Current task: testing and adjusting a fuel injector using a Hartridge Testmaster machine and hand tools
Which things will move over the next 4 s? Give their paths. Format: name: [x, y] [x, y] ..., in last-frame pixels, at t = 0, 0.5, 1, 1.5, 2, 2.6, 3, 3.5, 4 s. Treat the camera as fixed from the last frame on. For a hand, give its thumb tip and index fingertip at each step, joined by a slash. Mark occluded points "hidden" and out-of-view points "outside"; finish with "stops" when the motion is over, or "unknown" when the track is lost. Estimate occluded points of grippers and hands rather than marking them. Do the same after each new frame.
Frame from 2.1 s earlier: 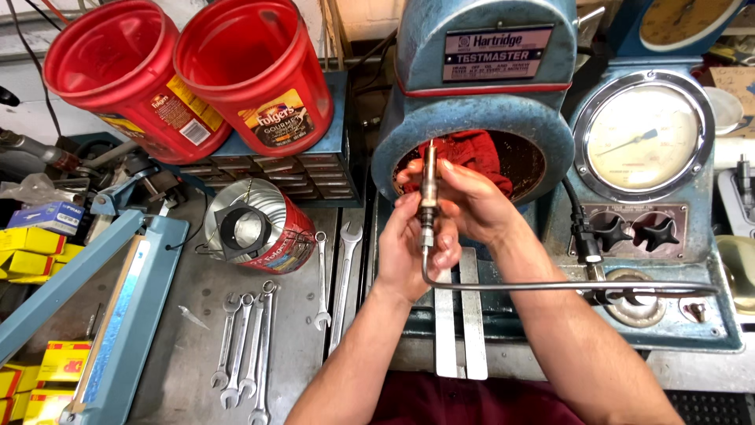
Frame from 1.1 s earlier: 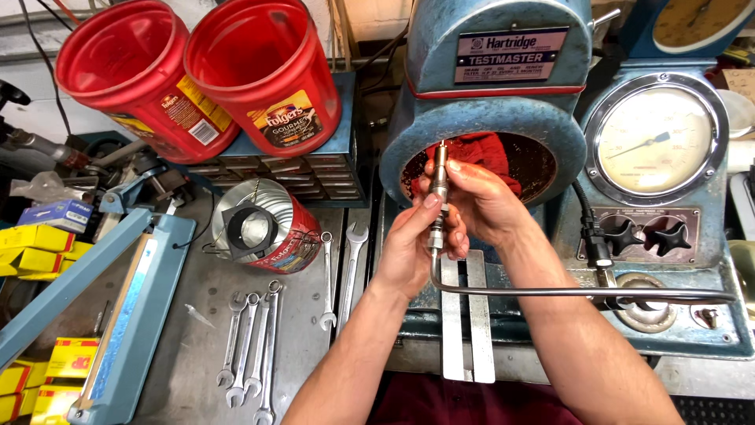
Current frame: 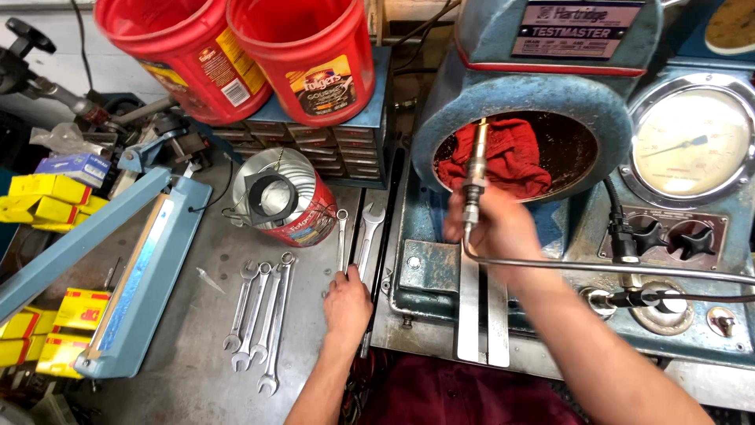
large combination wrench: [365, 254] [350, 312] [352, 279] [437, 253] [601, 148] [676, 58] [554, 22] [697, 67] [580, 46]
medium combination wrench: [341, 244] [341, 244] [341, 244] [355, 239] [386, 165] [556, 105] [670, 109] [567, 115] [638, 145]
left hand: [364, 290]/[355, 272] [364, 293]/[369, 294] [350, 268]/[336, 256] [358, 252]/[362, 248] [391, 180]/[423, 176] [469, 156]/[511, 140] [517, 173]/[552, 169] [485, 166]/[516, 168] [536, 179]/[568, 178]
right hand: [471, 187]/[450, 201] [371, 297]/[356, 286] [347, 268]/[340, 258] [455, 235]/[430, 225] [684, 94]/[638, 84] [597, 100]/[567, 98] [481, 102]/[480, 102] [604, 112]/[582, 120] [515, 89]/[501, 103]

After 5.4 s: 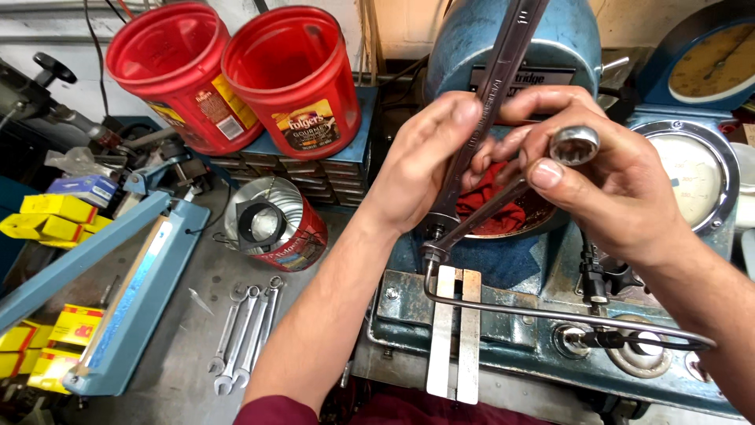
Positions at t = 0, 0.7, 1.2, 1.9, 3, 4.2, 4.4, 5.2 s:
large combination wrench: [486, 106] [492, 95] [489, 97] [513, 106] [353, 266] [335, 303] stops
medium combination wrench: [495, 203] [500, 208] [509, 215] [570, 158] [363, 250] [340, 314] stops
long black pump handle: [349, 366] [349, 366] [349, 366] [349, 366] [349, 366] outside outside outside
left hand: [472, 109]/[497, 105] [532, 89]/[492, 122] [525, 98]/[493, 128] [543, 106]/[558, 134] [354, 281]/[352, 271] [357, 423]/[361, 402] outside outside
right hand: [534, 166]/[526, 159] [557, 155]/[556, 186] [567, 182]/[582, 207] [649, 99]/[595, 132] [424, 360]/[416, 354] [376, 381]/[371, 365] [409, 380]/[384, 361] outside

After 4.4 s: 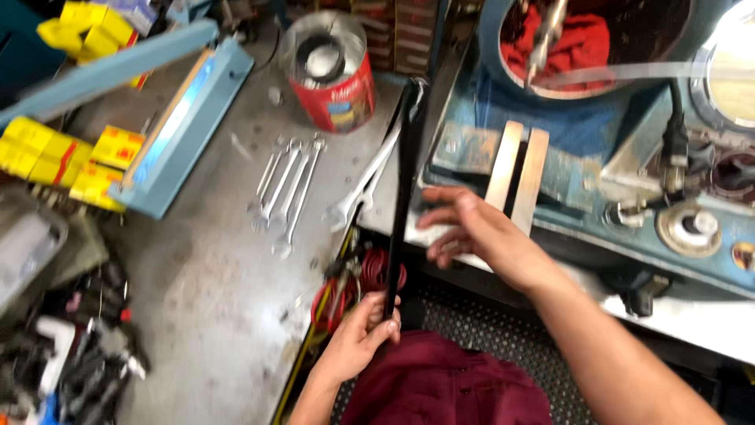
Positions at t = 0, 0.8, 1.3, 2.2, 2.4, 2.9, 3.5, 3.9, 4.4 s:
long black pump handle: [401, 207] outside outside outside outside outside outside outside outside
left hand: [392, 320]/[398, 299] [649, 416]/[664, 419] [616, 356]/[636, 363] [565, 380]/[574, 369] [561, 348]/[578, 343] [600, 390]/[606, 381] [555, 253]/[559, 231] [621, 199]/[644, 192] outside
right hand: [466, 197]/[430, 198] outside outside outside outside outside outside outside outside

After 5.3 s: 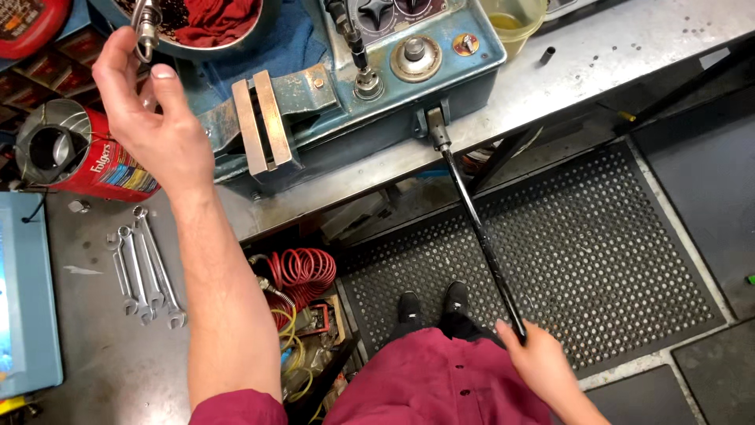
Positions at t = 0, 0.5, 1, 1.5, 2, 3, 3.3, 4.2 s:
long black pump handle: [484, 242] [477, 236] [480, 242] [479, 255] [485, 259] [474, 243] [476, 237] [485, 238]
left hand: [160, 64]/[131, 28] [163, 78]/[127, 39] [169, 77]/[126, 34] [463, 67]/[476, 49] [465, 48]/[460, 40] [428, 297]/[433, 293] [411, 321]/[417, 317] [412, 358]/[408, 347]
right hand: [492, 322]/[505, 342] [487, 312]/[493, 326] [488, 312]/[497, 326] [506, 349]/[514, 358] [509, 355]/[515, 360] [499, 336]/[509, 347] [495, 325]/[509, 351] [514, 331]/[524, 351]

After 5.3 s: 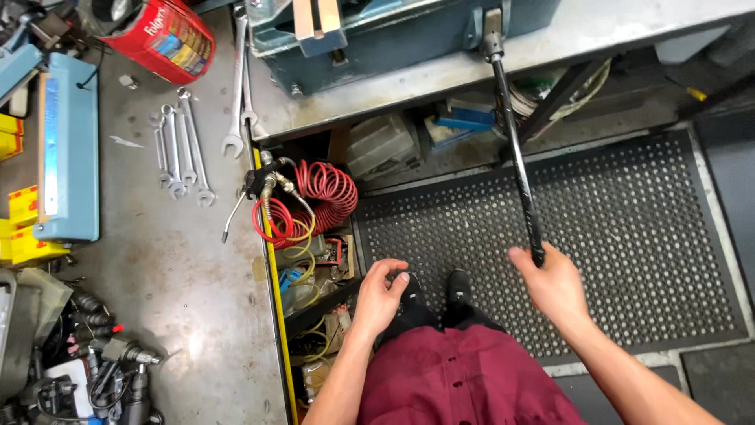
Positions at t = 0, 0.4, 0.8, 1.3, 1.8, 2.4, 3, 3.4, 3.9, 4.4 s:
right hand: [516, 252]/[525, 270] [502, 245]/[521, 254] [499, 237]/[508, 248] [505, 245]/[522, 262] [523, 256]/[539, 269] [500, 245]/[514, 249] [516, 251]/[529, 267] [499, 244]/[510, 253] [526, 255]/[534, 269] [500, 243]/[512, 248]

